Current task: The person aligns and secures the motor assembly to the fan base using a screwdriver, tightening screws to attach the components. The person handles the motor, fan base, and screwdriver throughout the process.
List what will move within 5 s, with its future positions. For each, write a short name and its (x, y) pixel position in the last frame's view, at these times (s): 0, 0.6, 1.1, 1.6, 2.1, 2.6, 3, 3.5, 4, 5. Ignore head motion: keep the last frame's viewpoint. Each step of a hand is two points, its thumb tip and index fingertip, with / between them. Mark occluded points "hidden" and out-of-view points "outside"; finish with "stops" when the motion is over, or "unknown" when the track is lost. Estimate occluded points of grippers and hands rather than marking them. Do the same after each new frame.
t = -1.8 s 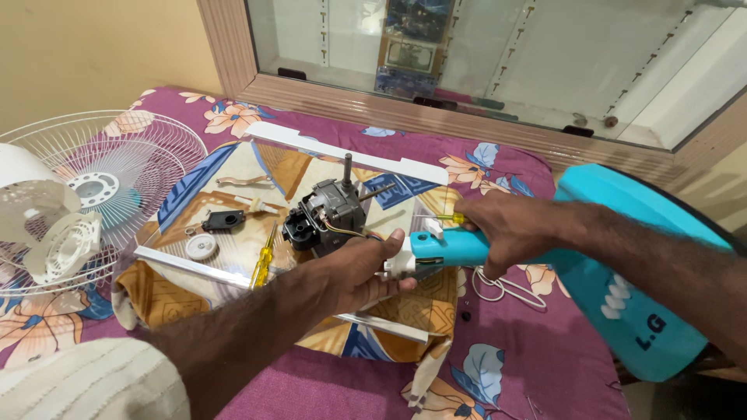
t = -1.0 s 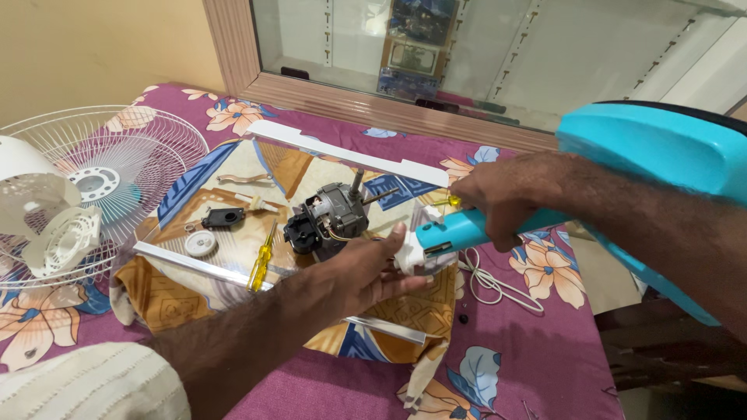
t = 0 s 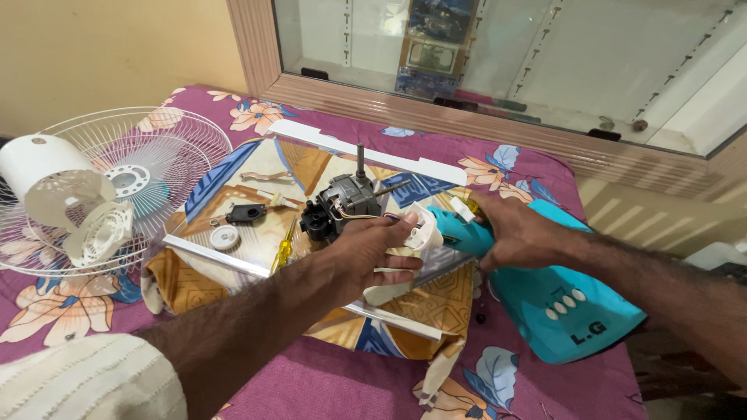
turquoise fan base with neck: (543, 283) (529, 284) (527, 291) (535, 294) (542, 259) (544, 268) (547, 270) (547, 271) (542, 260) (534, 256)
grey metal fan motor: (342, 205) (342, 205) (342, 205) (342, 205) (342, 205) (342, 205) (342, 205) (342, 205) (342, 205) (347, 188)
small yellow-handled screwdriver: (472, 204) (477, 204) (482, 206) (487, 211) (494, 216) (492, 242) (498, 240) (499, 229) (496, 197) (494, 162)
left hand: (416, 222)/(417, 231) (405, 233)/(409, 223) (415, 236)/(412, 223) (426, 233)/(411, 222) (411, 241)/(412, 223) (395, 248)/(400, 225) (398, 244)/(403, 226) (395, 240)/(396, 221) (388, 245)/(386, 228) (357, 237)/(335, 204)
right hand: (483, 268)/(457, 208) (476, 263)/(463, 199) (473, 262)/(475, 210) (476, 263)/(485, 217) (483, 251)/(503, 213) (479, 264)/(500, 233) (482, 265)/(506, 231) (479, 261)/(506, 228) (472, 247)/(505, 204) (470, 222)/(496, 164)

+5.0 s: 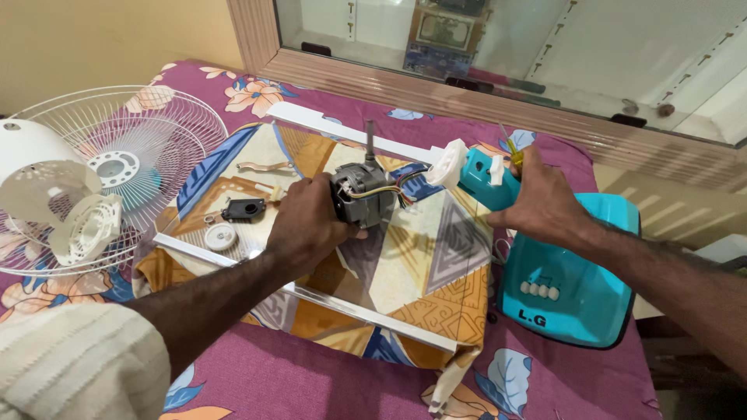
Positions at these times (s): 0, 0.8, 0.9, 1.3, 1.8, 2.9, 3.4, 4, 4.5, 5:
turquoise fan base with neck: (554, 257) (562, 270) (563, 274) (563, 275) (561, 271) (567, 264) (558, 272) (594, 272) (595, 257) (599, 253)
grey metal fan motor: (360, 194) (384, 229) (386, 240) (388, 236) (396, 223) (386, 215) (384, 205) (365, 214) (377, 215) (380, 218)
small yellow-handled screwdriver: (515, 153) (547, 159) (546, 161) (544, 163) (545, 160) (542, 149) (523, 166) (510, 191) (493, 161) (511, 153)
left hand: (366, 236)/(341, 199) (390, 212)/(365, 259) (389, 219)/(364, 270) (391, 205)/(368, 269) (385, 217)/(345, 239) (408, 234)/(366, 212) (410, 232)/(375, 223) (384, 251)/(356, 222) (376, 263)/(365, 206) (370, 279)/(377, 192)
right hand: (486, 218)/(516, 155) (511, 231)/(545, 176) (513, 234)/(546, 176) (507, 233)/(542, 176) (515, 229)/(545, 175) (527, 226)/(550, 176) (497, 233)/(532, 183) (510, 255)/(515, 196) (493, 238)/(511, 178) (498, 236)/(519, 167)

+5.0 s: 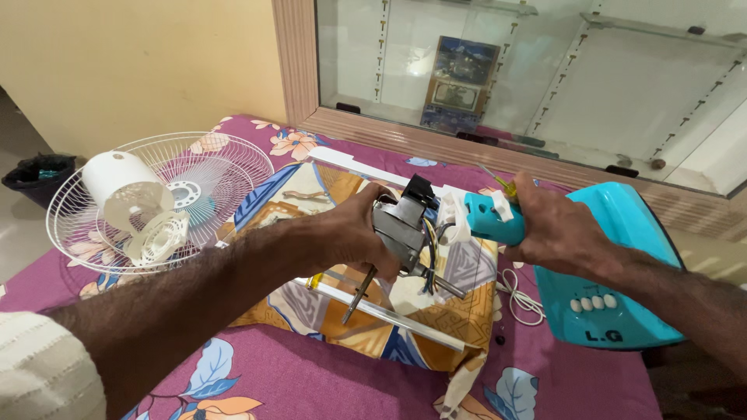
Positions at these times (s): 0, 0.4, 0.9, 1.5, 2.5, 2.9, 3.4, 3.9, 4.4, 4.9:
turquoise fan base with neck: (586, 271) (588, 288) (602, 286) (626, 303) (602, 315) (580, 305) (570, 307) (577, 317) (585, 310) (590, 306)
grey metal fan motor: (402, 228) (394, 213) (374, 207) (388, 230) (380, 196) (377, 195) (402, 175) (414, 178) (399, 178) (385, 182)
small yellow-handled screwdriver: (508, 188) (525, 183) (537, 195) hidden (534, 200) (529, 200) (534, 203) (534, 206) (517, 201) (506, 199)
left hand: (392, 274)/(398, 212) (391, 256)/(387, 196) (388, 241)/(384, 229) (380, 278)/(396, 226) (416, 215)/(402, 221) (419, 212)/(400, 218) (431, 218)/(398, 201) (437, 230)/(413, 190) (419, 224)/(378, 173) (412, 217)/(384, 206)
right hand: (500, 257)/(515, 199) (507, 253)/(534, 198) (523, 265)/(538, 208) (532, 262)/(542, 207) (521, 272)/(542, 207) (508, 264)/(538, 204) (509, 273)/(532, 215) (510, 279)/(538, 228) (506, 278)/(526, 208) (509, 266)/(523, 211)

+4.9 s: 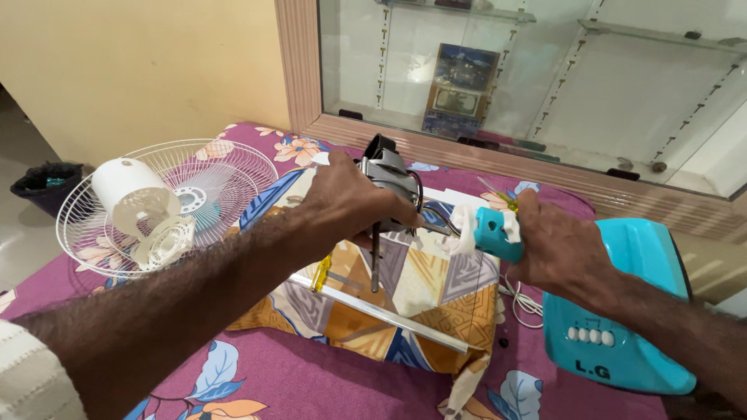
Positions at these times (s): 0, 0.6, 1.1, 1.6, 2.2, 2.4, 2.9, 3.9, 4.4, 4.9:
turquoise fan base with neck: (593, 306) (583, 306) (580, 307) (586, 293) (581, 299) (574, 295) (584, 264) (561, 298) (554, 301) (561, 311)
grey metal fan motor: (389, 184) (389, 177) (388, 176) (395, 187) (394, 190) (382, 191) (365, 216) (390, 187) (457, 150) (482, 157)
small yellow-handled screwdriver: (508, 201) (511, 197) (517, 196) (495, 191) (477, 196) (478, 190) (472, 185) (486, 192) (519, 185) (539, 190)
left hand: (415, 218)/(387, 208) (417, 213)/(391, 209) (415, 213)/(377, 200) (414, 227)/(365, 180) (410, 237)/(376, 185) (403, 231)/(374, 209) (392, 232)/(377, 234) (409, 165)/(401, 185) (477, 108)/(450, 141) (517, 112)/(468, 146)
right hand: (512, 267)/(525, 212) (506, 262)/(528, 212) (505, 264)/(528, 208) (501, 262)/(514, 200) (492, 268)/(496, 209) (492, 257)/(499, 199) (485, 239)/(492, 197) (482, 258)/(498, 200) (493, 258)/(519, 199) (501, 262)/(543, 185)

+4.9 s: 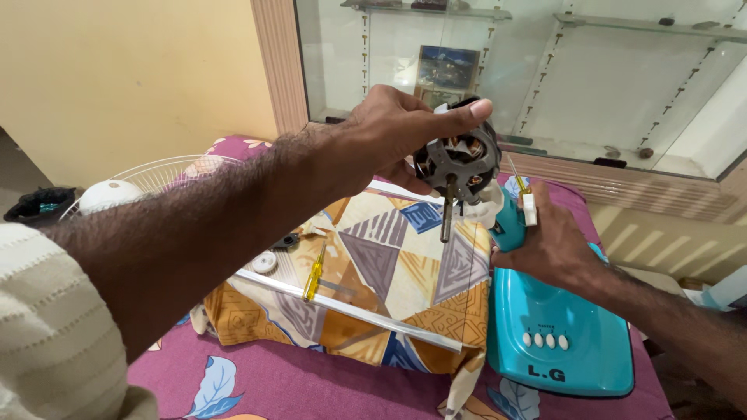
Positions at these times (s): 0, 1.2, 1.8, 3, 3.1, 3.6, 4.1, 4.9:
turquoise fan base with neck: (551, 303) (555, 313) (568, 302) (607, 279) (619, 262) (626, 233) (648, 195) (652, 180)
grey metal fan motor: (458, 157) (452, 164) (431, 172) (403, 185) (401, 183) (417, 165) (412, 161) (393, 173)
small yellow-handled screwdriver: (522, 184) (511, 195) (534, 187) (529, 192) (535, 191) (557, 173) (568, 152) (555, 150)
left hand: (485, 111)/(445, 147) (475, 123)/(442, 157) (443, 121)/(426, 159) (382, 162)/(390, 163) (381, 163)/(389, 165) (411, 195)/(405, 134) (405, 199)/(401, 134) (397, 192)/(407, 169)
right hand: (490, 258)/(526, 179) (488, 269)/(511, 207) (504, 251)/(538, 207) (496, 231)/(536, 202) (490, 221)/(544, 200) (504, 204)/(555, 174) (516, 177)/(567, 157) (516, 170)/(559, 159)

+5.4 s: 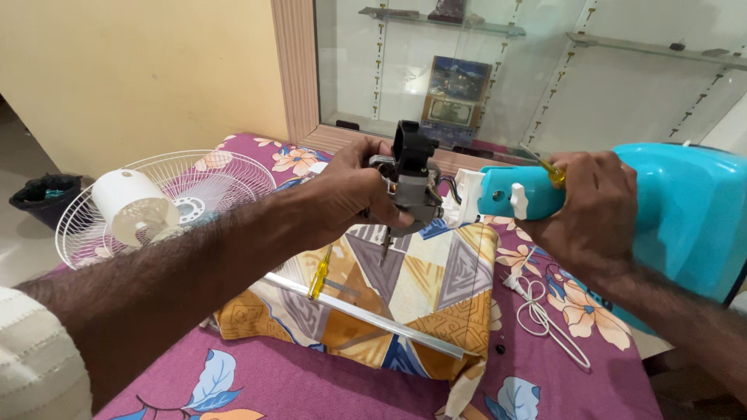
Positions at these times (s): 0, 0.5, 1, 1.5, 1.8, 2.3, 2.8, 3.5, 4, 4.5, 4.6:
turquoise fan base with neck: (642, 216) (645, 233) (670, 205) (669, 196) (661, 198) (626, 232) (608, 255) (582, 314) (592, 281) (595, 296) (592, 303)
grey metal fan motor: (407, 186) (426, 180) (424, 174) (413, 168) (412, 168) (401, 204) (390, 215) (384, 239) (392, 219) (398, 224) (400, 225)
small yellow-handled screwdriver: (552, 173) (573, 180) (584, 169) (579, 177) (581, 173) (560, 181) (538, 191) (517, 234) (537, 206) stops
left hand: (399, 214)/(396, 156) (413, 225)/(418, 152) (415, 212)/(407, 146) (411, 201)/(396, 145) (425, 179)/(410, 158) (408, 155)/(415, 188) (389, 180)/(391, 213) (382, 198)/(386, 240) (383, 165)/(403, 223) (390, 155)/(392, 256) (411, 177)/(391, 251)
right hand: (504, 203)/(555, 171) (516, 207)/(571, 177) (534, 189)/(590, 176) (524, 203)/(577, 175) (527, 201)/(580, 175) (513, 223)/(553, 182) (497, 244)/(530, 197) (489, 287)/(518, 254) (499, 257)/(531, 218) (507, 259)/(536, 223) (505, 263)/(532, 221)

